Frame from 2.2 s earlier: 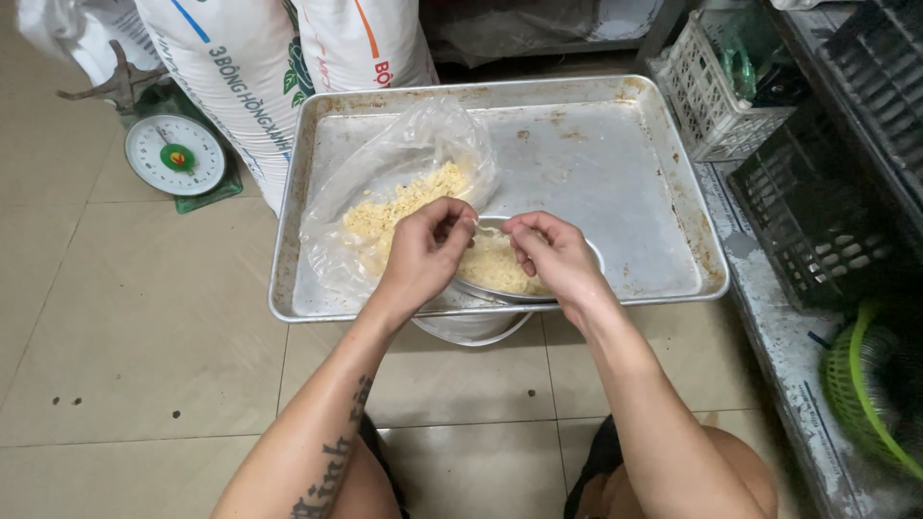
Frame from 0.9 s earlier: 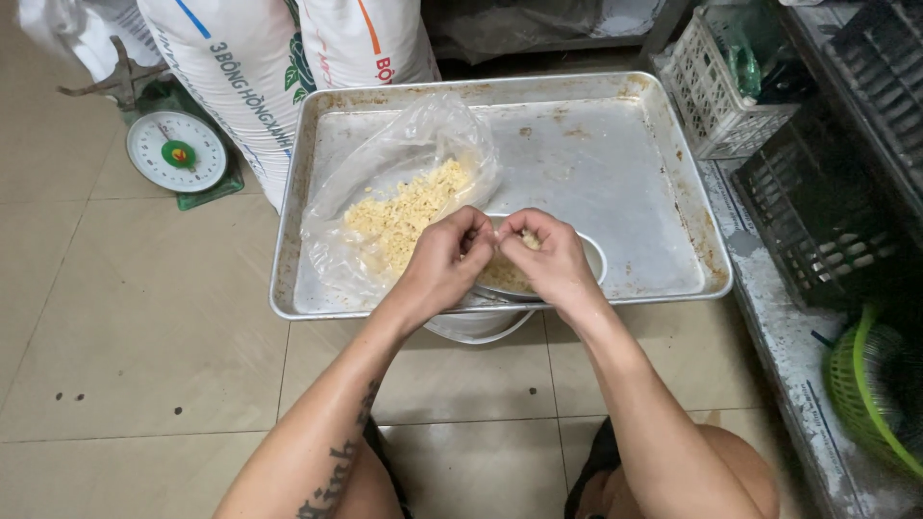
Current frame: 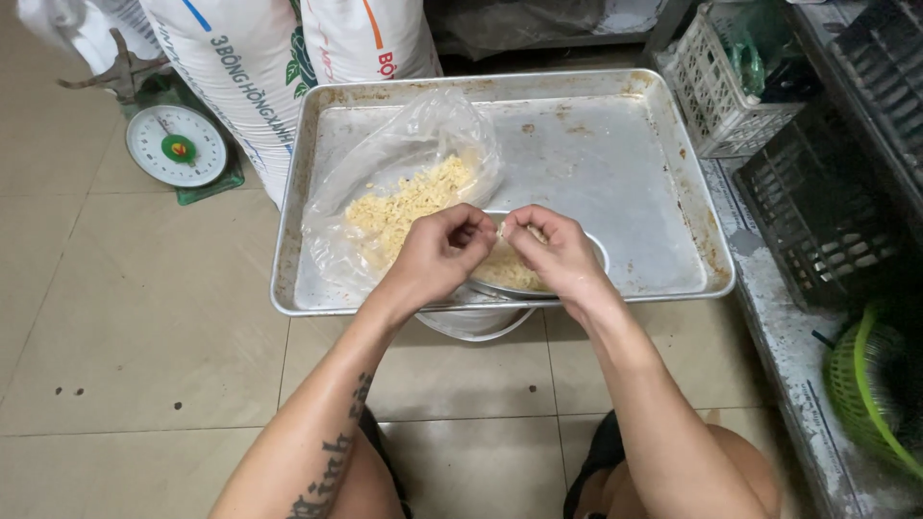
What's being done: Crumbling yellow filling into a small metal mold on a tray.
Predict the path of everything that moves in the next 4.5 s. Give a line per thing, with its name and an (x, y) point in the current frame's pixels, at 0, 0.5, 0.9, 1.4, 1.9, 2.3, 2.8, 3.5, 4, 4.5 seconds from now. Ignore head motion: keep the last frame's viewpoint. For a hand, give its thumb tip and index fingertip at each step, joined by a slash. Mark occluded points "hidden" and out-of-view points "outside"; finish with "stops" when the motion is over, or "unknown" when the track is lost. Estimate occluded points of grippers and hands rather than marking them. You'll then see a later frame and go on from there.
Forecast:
clump of pale yellow shredded filling: (531, 234) (548, 225) (532, 233) (541, 213) (524, 253) (519, 237) (525, 238) (517, 227) (524, 245) (520, 249)
left hand: (490, 238)/(490, 236) (478, 228)/(475, 230) (489, 245)/(489, 237) (478, 226)/(477, 228) (497, 248)/(496, 232) (482, 230)/(482, 226) (482, 226)/(483, 221) (476, 222)/(473, 220) (489, 240)/(491, 224) (470, 216)/(471, 214)
right hand: (506, 229)/(503, 233) (523, 222)/(521, 221) (509, 229)/(508, 231) (546, 211)/(535, 218) (531, 205)/(508, 212) (506, 237)/(496, 228) (500, 232)/(497, 238) (518, 217)/(509, 231) (541, 202)/(514, 207) (518, 224)/(502, 225)

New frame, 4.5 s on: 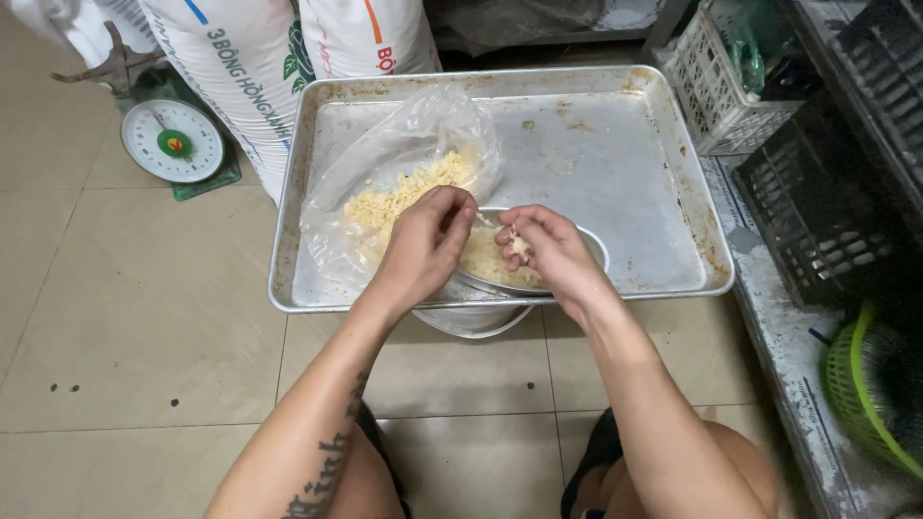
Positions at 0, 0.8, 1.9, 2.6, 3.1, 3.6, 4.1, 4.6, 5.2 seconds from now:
clump of pale yellow shredded filling: (519, 245) (526, 247) (513, 230) (525, 234) (520, 235) (532, 222) (523, 232) (542, 228) (521, 223)
left hand: (470, 212)/(471, 210) (480, 227)/(480, 219) (487, 233)/(485, 227) (468, 212)/(476, 196) (484, 239)/(479, 235) (463, 223)/(459, 223) (480, 233)/(475, 229) (477, 229)/(477, 222) (476, 221)/(473, 218)
right hand: (518, 221)/(502, 222) (530, 205)/(507, 220) (503, 231)/(491, 221) (498, 230)/(492, 236) (493, 234)/(490, 233) (513, 221)/(510, 221) (499, 229)/(494, 233) (513, 225)/(525, 216) (518, 220)/(505, 213)

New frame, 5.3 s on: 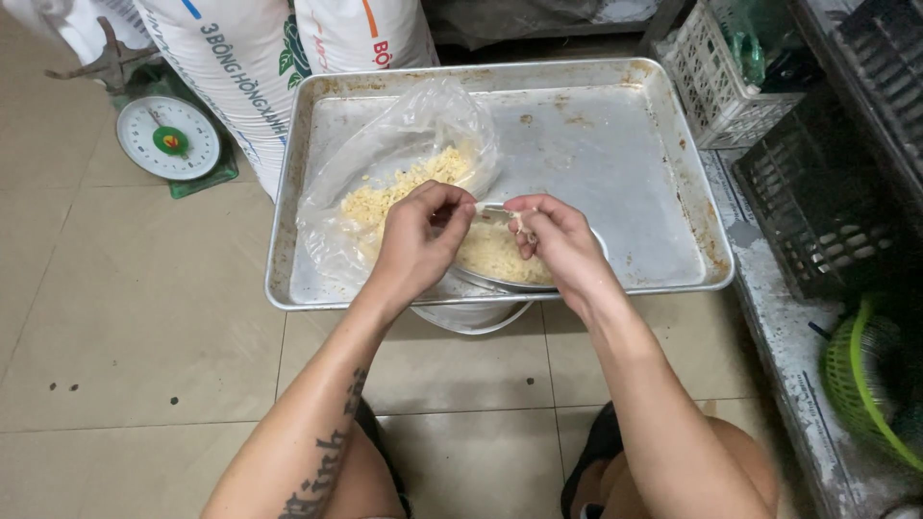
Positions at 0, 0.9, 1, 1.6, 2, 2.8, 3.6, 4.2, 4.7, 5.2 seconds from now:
clump of pale yellow shredded filling: (524, 219) (523, 223) (522, 225) (521, 227) (525, 225) (521, 225) (525, 229) (527, 220) (540, 220) (521, 238)
left hand: (471, 210)/(469, 208) (485, 218)/(481, 216) (486, 219)/(480, 216) (479, 224)/(474, 221) (487, 221)/(481, 222) (488, 225)/(483, 222) (486, 230)/(487, 212) (492, 227)/(490, 226) (476, 209)/(470, 212) (507, 248)/(511, 221)
right hand: (524, 215)/(507, 210) (498, 222)/(497, 225) (496, 222)/(494, 229) (493, 225)/(491, 225) (500, 222)/(495, 226) (501, 220)/(504, 216) (505, 233)/(498, 224) (510, 222)/(506, 215) (520, 210)/(511, 218) (541, 192)/(499, 215)

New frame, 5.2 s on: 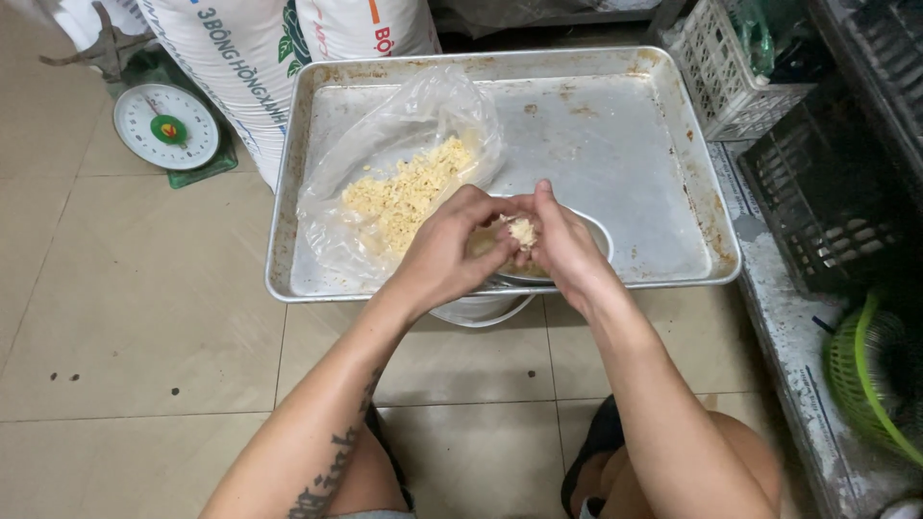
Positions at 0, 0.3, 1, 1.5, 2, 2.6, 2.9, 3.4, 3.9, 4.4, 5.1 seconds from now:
clump of pale yellow shredded filling: (522, 232) (510, 219) (520, 222) (522, 224) (542, 212) (539, 216) (521, 223) (536, 216) (543, 216) (526, 223) (508, 216)
left hand: (509, 242)/(512, 214) (493, 223)/(492, 213) (487, 211)/(491, 199) (489, 227)/(480, 224) (481, 203)/(473, 202) (480, 207)/(478, 208) (486, 228)/(478, 224) (481, 213)/(474, 214) (467, 195)/(464, 196) (479, 213)/(481, 207) (477, 206)/(475, 203)
right hand: (543, 185)/(500, 209) (513, 215)/(503, 206) (495, 220)/(492, 225) (499, 221)/(505, 216) (518, 203)/(516, 208) (515, 207)/(513, 208) (500, 218)/(502, 216) (512, 209)/(509, 209) (521, 202)/(514, 209) (535, 192)/(506, 207) (514, 211)/(499, 205)

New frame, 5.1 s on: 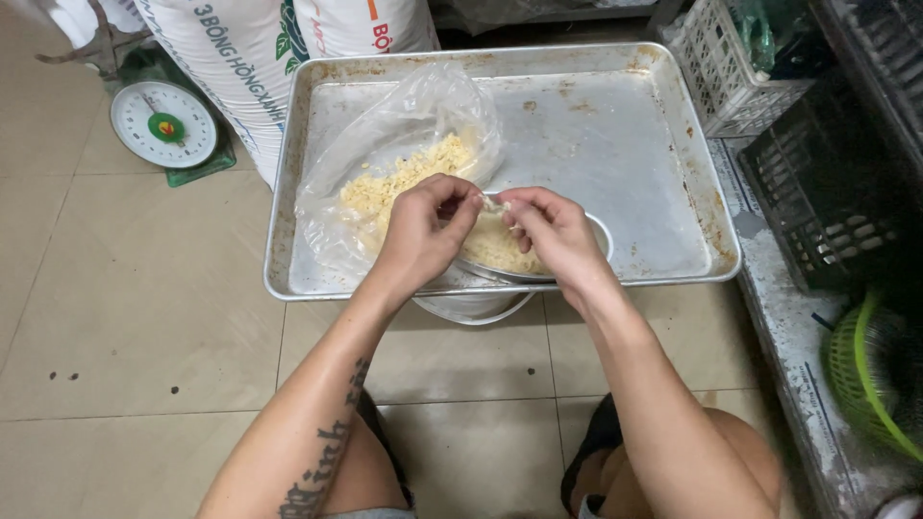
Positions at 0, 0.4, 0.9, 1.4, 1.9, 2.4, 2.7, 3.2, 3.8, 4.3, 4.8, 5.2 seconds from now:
clump of pale yellow shredded filling: (508, 212) (530, 214) (526, 216) (531, 214) (539, 209) (534, 211) (529, 216) (517, 209) (529, 216) (525, 218) (526, 219) (515, 228)
left hand: (476, 201)/(474, 199) (472, 198)/(471, 200) (483, 213)/(479, 210) (478, 213)/(474, 209) (474, 207)/(472, 204) (478, 201)/(474, 201) (481, 215)/(475, 207) (483, 211)/(483, 201) (484, 211)/(484, 206) (489, 211)/(484, 206) (487, 211)/(485, 207) (491, 223)/(492, 206)
right hand: (514, 206)/(499, 201) (517, 206)/(507, 207) (502, 213)/(498, 214) (503, 208)/(500, 210) (513, 203)/(508, 205) (516, 209)/(509, 212) (504, 220)/(510, 209) (517, 217)/(506, 195) (506, 209)/(502, 212) (502, 211)/(499, 219) (504, 212)/(498, 220) (532, 187)/(505, 182)

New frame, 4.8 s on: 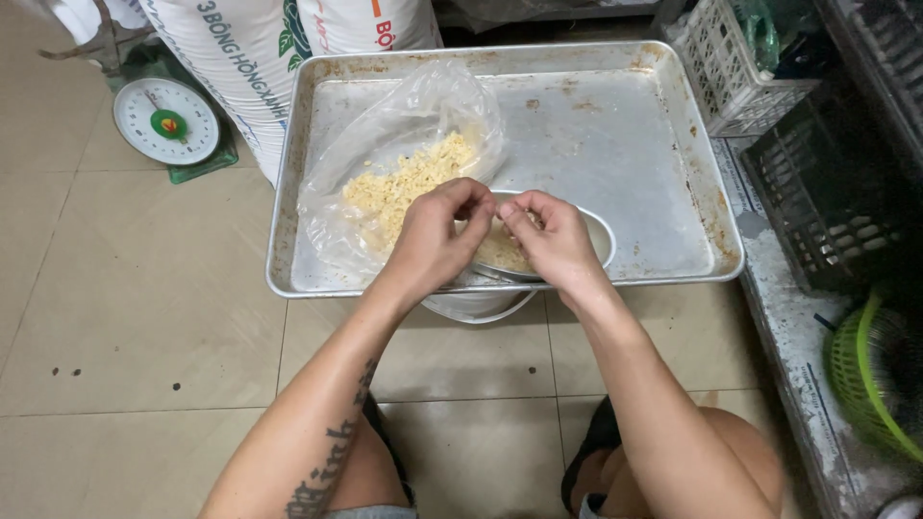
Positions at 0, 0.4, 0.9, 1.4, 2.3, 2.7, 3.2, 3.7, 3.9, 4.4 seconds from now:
clump of pale yellow shredded filling: (528, 216) (517, 226) (521, 219) (539, 205) (520, 211) (507, 216) (522, 218) (526, 212) (528, 214) (534, 213)
left hand: (489, 209)/(487, 205) (493, 221)/(494, 203) (480, 213)/(490, 202) (461, 188)/(466, 185) (483, 208)/(483, 202) (496, 229)/(499, 206) (485, 206)/(485, 200) stops
right hand: (506, 210)/(500, 218) (535, 185)/(507, 180) (496, 216)/(497, 223) (536, 190)/(528, 196) (512, 213)/(505, 201) (511, 223)/(503, 194) (499, 214)/(496, 220) (503, 210)/(497, 204) (506, 210)/(502, 215) (510, 207)/(506, 210)

